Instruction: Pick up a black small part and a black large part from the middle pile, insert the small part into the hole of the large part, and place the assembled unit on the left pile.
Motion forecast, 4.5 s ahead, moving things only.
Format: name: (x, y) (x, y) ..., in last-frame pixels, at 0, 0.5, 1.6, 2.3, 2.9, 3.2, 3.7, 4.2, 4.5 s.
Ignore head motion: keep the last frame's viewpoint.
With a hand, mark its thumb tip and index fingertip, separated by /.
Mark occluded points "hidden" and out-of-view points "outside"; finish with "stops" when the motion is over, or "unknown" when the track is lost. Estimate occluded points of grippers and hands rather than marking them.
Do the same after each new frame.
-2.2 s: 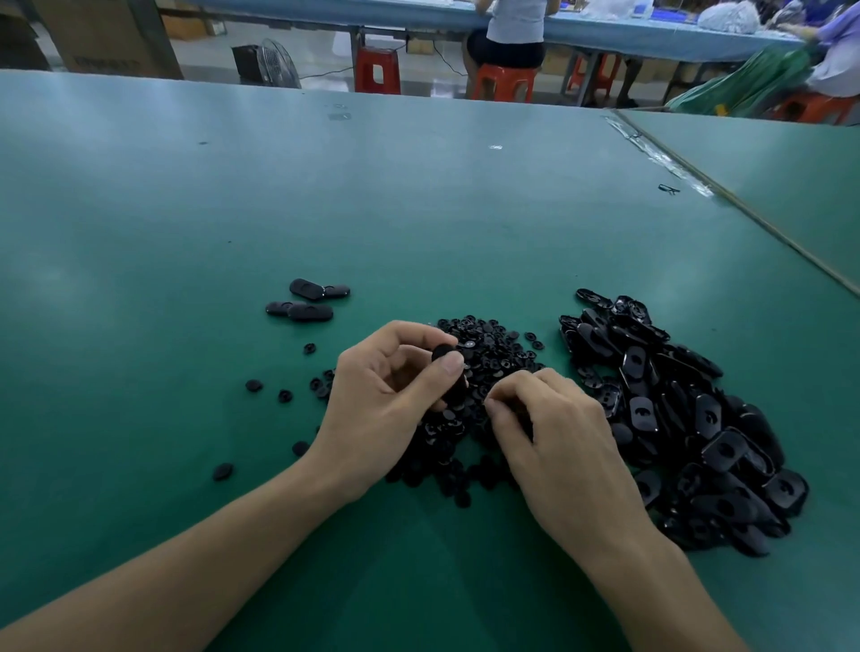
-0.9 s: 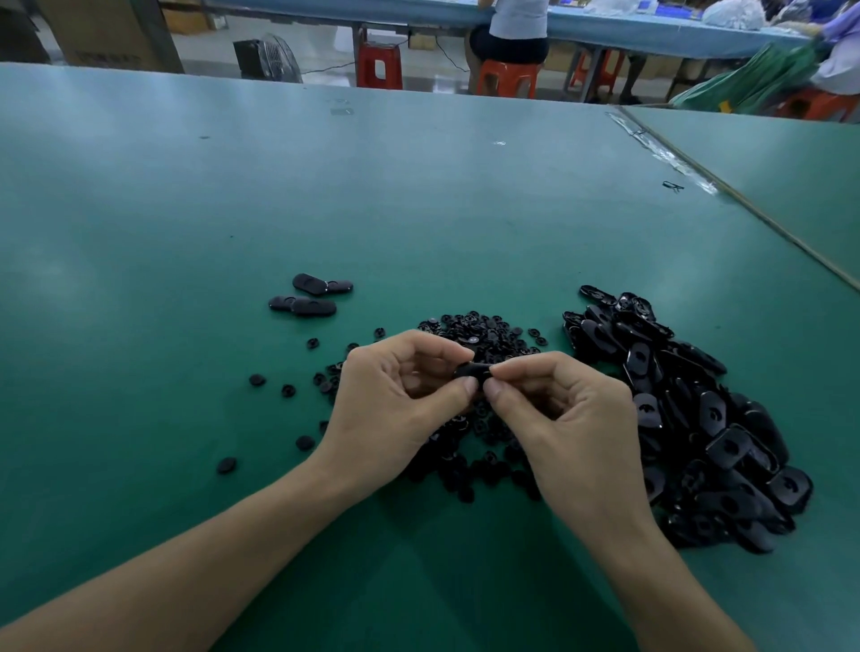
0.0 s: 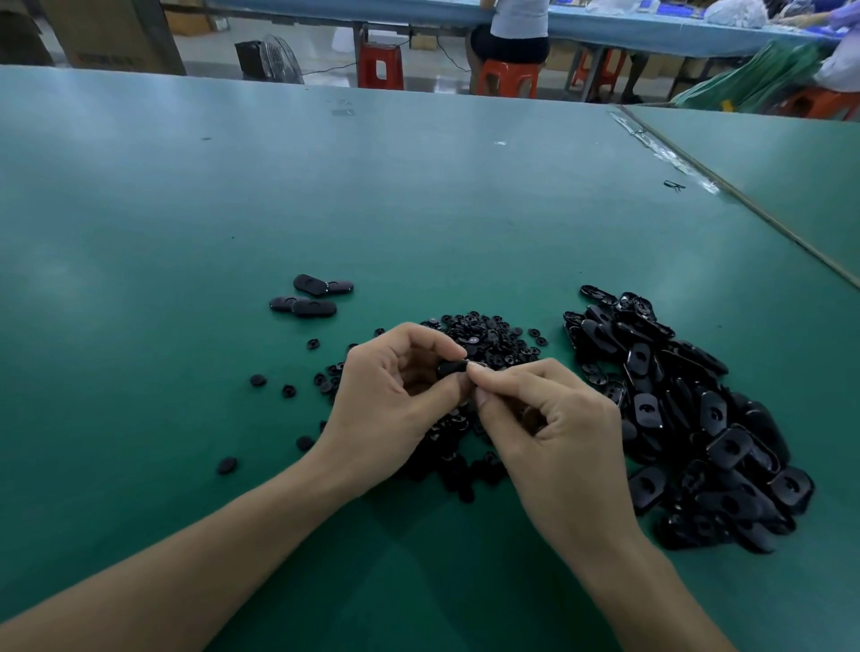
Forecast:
black oblong plastic shell: (454, 368) (476, 377) (461, 335) (308, 298) stops
black oblong plastic shell: hidden hidden (593, 385) (562, 370) (493, 379) (478, 363) (458, 352) (458, 345) (451, 345)
left hand: (472, 379)/(467, 359) (486, 393)/(481, 361) (462, 342)/(453, 325) (313, 293)/(296, 286) (481, 372)/(483, 366) (456, 359)/(463, 347) (454, 364)/(444, 354) (458, 351)/(462, 335) (465, 362)/(447, 348)
right hand: (478, 390)/(467, 361) (490, 394)/(490, 381) (578, 381)/(581, 366) (581, 346)/(572, 330) (503, 383)/(508, 360) (502, 390)/(501, 373) (468, 420)/(468, 413) (491, 405)/(489, 410) (504, 383)/(500, 392)

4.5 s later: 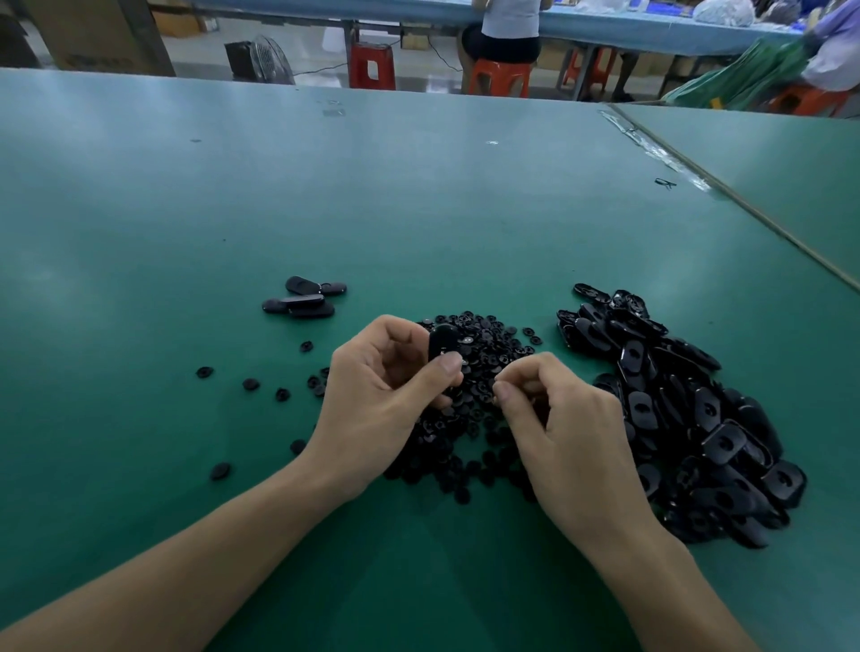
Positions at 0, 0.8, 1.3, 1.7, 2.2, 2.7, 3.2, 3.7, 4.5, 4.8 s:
black oblong plastic shell: (443, 345) (473, 365) (465, 374) (467, 377) (454, 376) (468, 376) (475, 382) (453, 348) (309, 308) (305, 316)
black oblong plastic shell: hidden hidden hidden hidden hidden hidden hidden hidden (560, 362) (490, 367)
small black plastic button: (494, 386) (491, 370) (478, 381) hidden hidden hidden hidden hidden hidden hidden
left hand: (457, 362)/(440, 349) (461, 359)/(460, 349) (465, 375)/(469, 353) (466, 385)/(473, 365) (472, 388)/(471, 362) (475, 391)/(470, 357) (479, 398)/(480, 361) (456, 357)/(454, 335) (308, 292)/(297, 275) (481, 358)/(473, 359)
right hand: (497, 382)/(493, 392) (491, 379)/(490, 366) (482, 388)/(475, 372) (479, 390)/(474, 384) (477, 397)/(460, 373) (481, 393)/(475, 368) (486, 395)/(488, 389) (547, 363)/(547, 341) (567, 357)/(547, 341) (495, 383)/(488, 354)

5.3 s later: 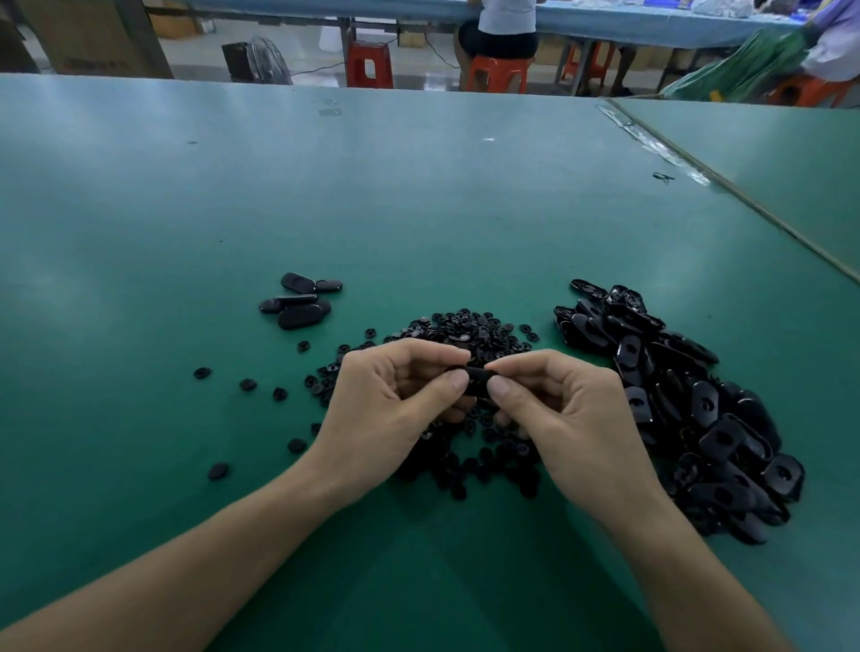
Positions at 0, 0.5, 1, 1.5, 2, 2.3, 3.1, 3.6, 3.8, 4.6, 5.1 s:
black oblong plastic shell: (474, 380) (470, 360) (439, 348) (449, 355) (460, 362) (465, 371) (451, 377) (464, 381) (466, 383) (431, 339) (306, 303)
left hand: (464, 376)/(469, 355) (470, 373)/(472, 353) (430, 348)/(451, 339) (435, 354)/(446, 331) (453, 370)/(460, 345) (466, 385)/(472, 354) (465, 388)/(464, 367) (469, 393)/(468, 366) (473, 394)/(474, 368) (436, 346)/(437, 331) (309, 287)/(297, 286)
right hand: (488, 382)/(487, 375) (481, 387)/(476, 381) (438, 437)/(430, 425) (479, 392)/(478, 404) (481, 386)/(478, 373) (480, 380)/(484, 372) (469, 398)/(457, 376) (477, 396)/(472, 374) (481, 397)/(479, 383) (567, 362)/(569, 340) (587, 380)/(581, 370)

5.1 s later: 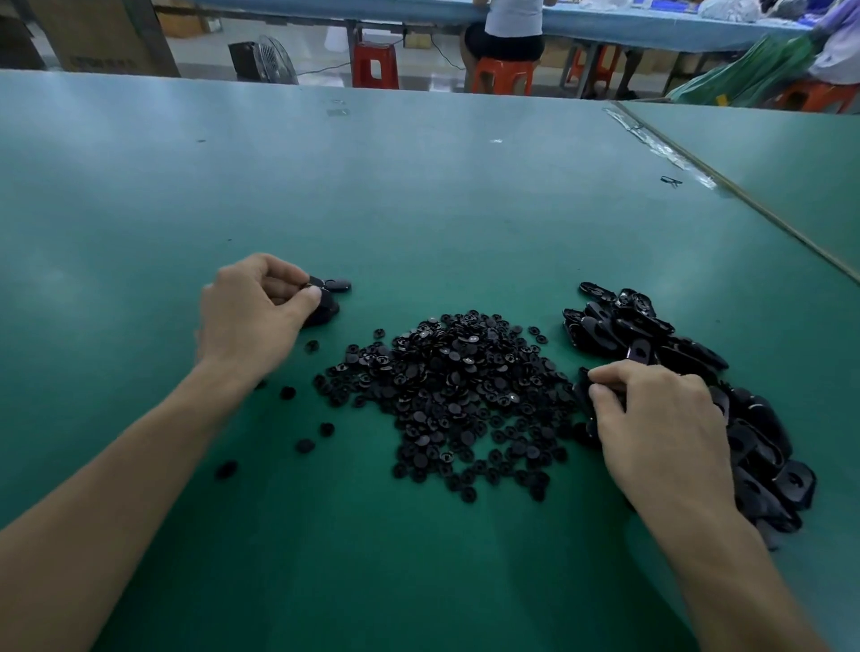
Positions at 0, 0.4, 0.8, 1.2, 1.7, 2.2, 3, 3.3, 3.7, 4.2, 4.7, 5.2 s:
black oblong plastic shell: (316, 301) (318, 307) (323, 319) stops
black oblong plastic shell: (590, 389) (533, 366) (489, 375) (485, 375) (467, 358) (445, 340) (454, 346) (463, 361) (472, 374) stops
small black plastic button: hidden hidden hidden hidden hidden hidden (452, 413) (491, 384) (484, 379) hidden hidden hidden
left hand: (318, 285)/(307, 284) (349, 282)/(343, 286) (474, 374)/(480, 366) (471, 376)/(483, 351) (458, 359)/(474, 333) (437, 342)/(430, 323) (440, 355)/(449, 326) (454, 365)/(464, 341) (469, 381)/(482, 355) (469, 389)/(483, 360) (473, 387)/(484, 362) (478, 386)/(475, 357)
right hand: (598, 382)/(592, 372) (550, 364)/(530, 353) (499, 384)/(491, 362) (499, 381)/(497, 377) (459, 414)/(461, 412) (439, 452)/(438, 440) (453, 412)/(453, 420) (490, 389)/(480, 371) (489, 384)/(484, 375) (485, 385)/(485, 383) (483, 391)/(473, 374) (485, 388)/(477, 354)

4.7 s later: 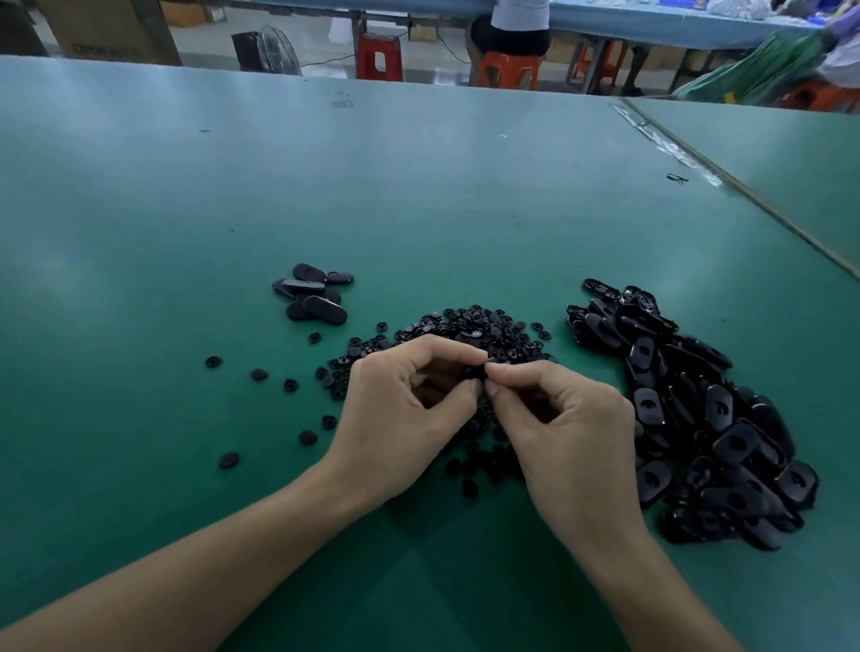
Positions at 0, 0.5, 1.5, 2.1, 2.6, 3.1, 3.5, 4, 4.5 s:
black oblong plastic shell: (474, 372) (479, 373) (484, 384) (368, 278) (307, 303) (318, 310) stops
black oblong plastic shell: hidden hidden hidden hidden (602, 365) (499, 374) (486, 374) (473, 369) (458, 349)
left hand: (478, 381)/(491, 356) (483, 380)/(481, 351) (486, 395)/(488, 368) (363, 278)/(363, 258) (326, 295)/(319, 270) (485, 379)/(488, 370) (484, 379)/(483, 356) (475, 366)/(480, 346) (456, 345)/(472, 321)
right hand: (488, 385)/(478, 368) (491, 383)/(484, 349) (497, 395)/(491, 380) (625, 394)/(619, 371) (592, 368)/(583, 335) (504, 378)/(511, 358) (506, 375)/(501, 360) (495, 374)/(490, 367) (466, 417)/(475, 412)

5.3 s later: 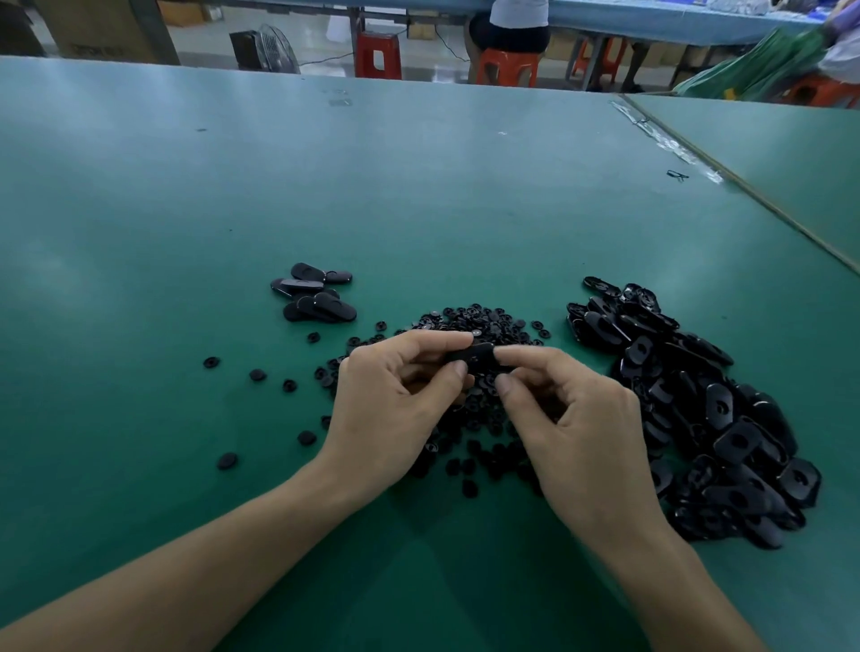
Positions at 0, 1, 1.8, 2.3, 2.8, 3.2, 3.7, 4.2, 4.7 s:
black oblong plastic shell: (474, 358) (483, 373) (482, 367) (482, 375) (481, 372) (480, 367) (483, 373) (485, 372) (475, 373)
left hand: (464, 363)/(478, 332) (481, 384)/(490, 361) (472, 376)/(481, 352) (480, 389)/(488, 366) (477, 383)/(485, 361) (475, 381)/(480, 360) (479, 387)/(485, 365) (478, 383)/(488, 364) (472, 379)/(485, 360)
right hand: (498, 379)/(487, 358) (488, 384)/(486, 379) (504, 371)/(487, 355) (491, 385)/(487, 373) (494, 379)/(490, 371) (494, 379)/(491, 368) (488, 388)/(485, 379) (484, 384)/(490, 384) (482, 387)/(481, 381)

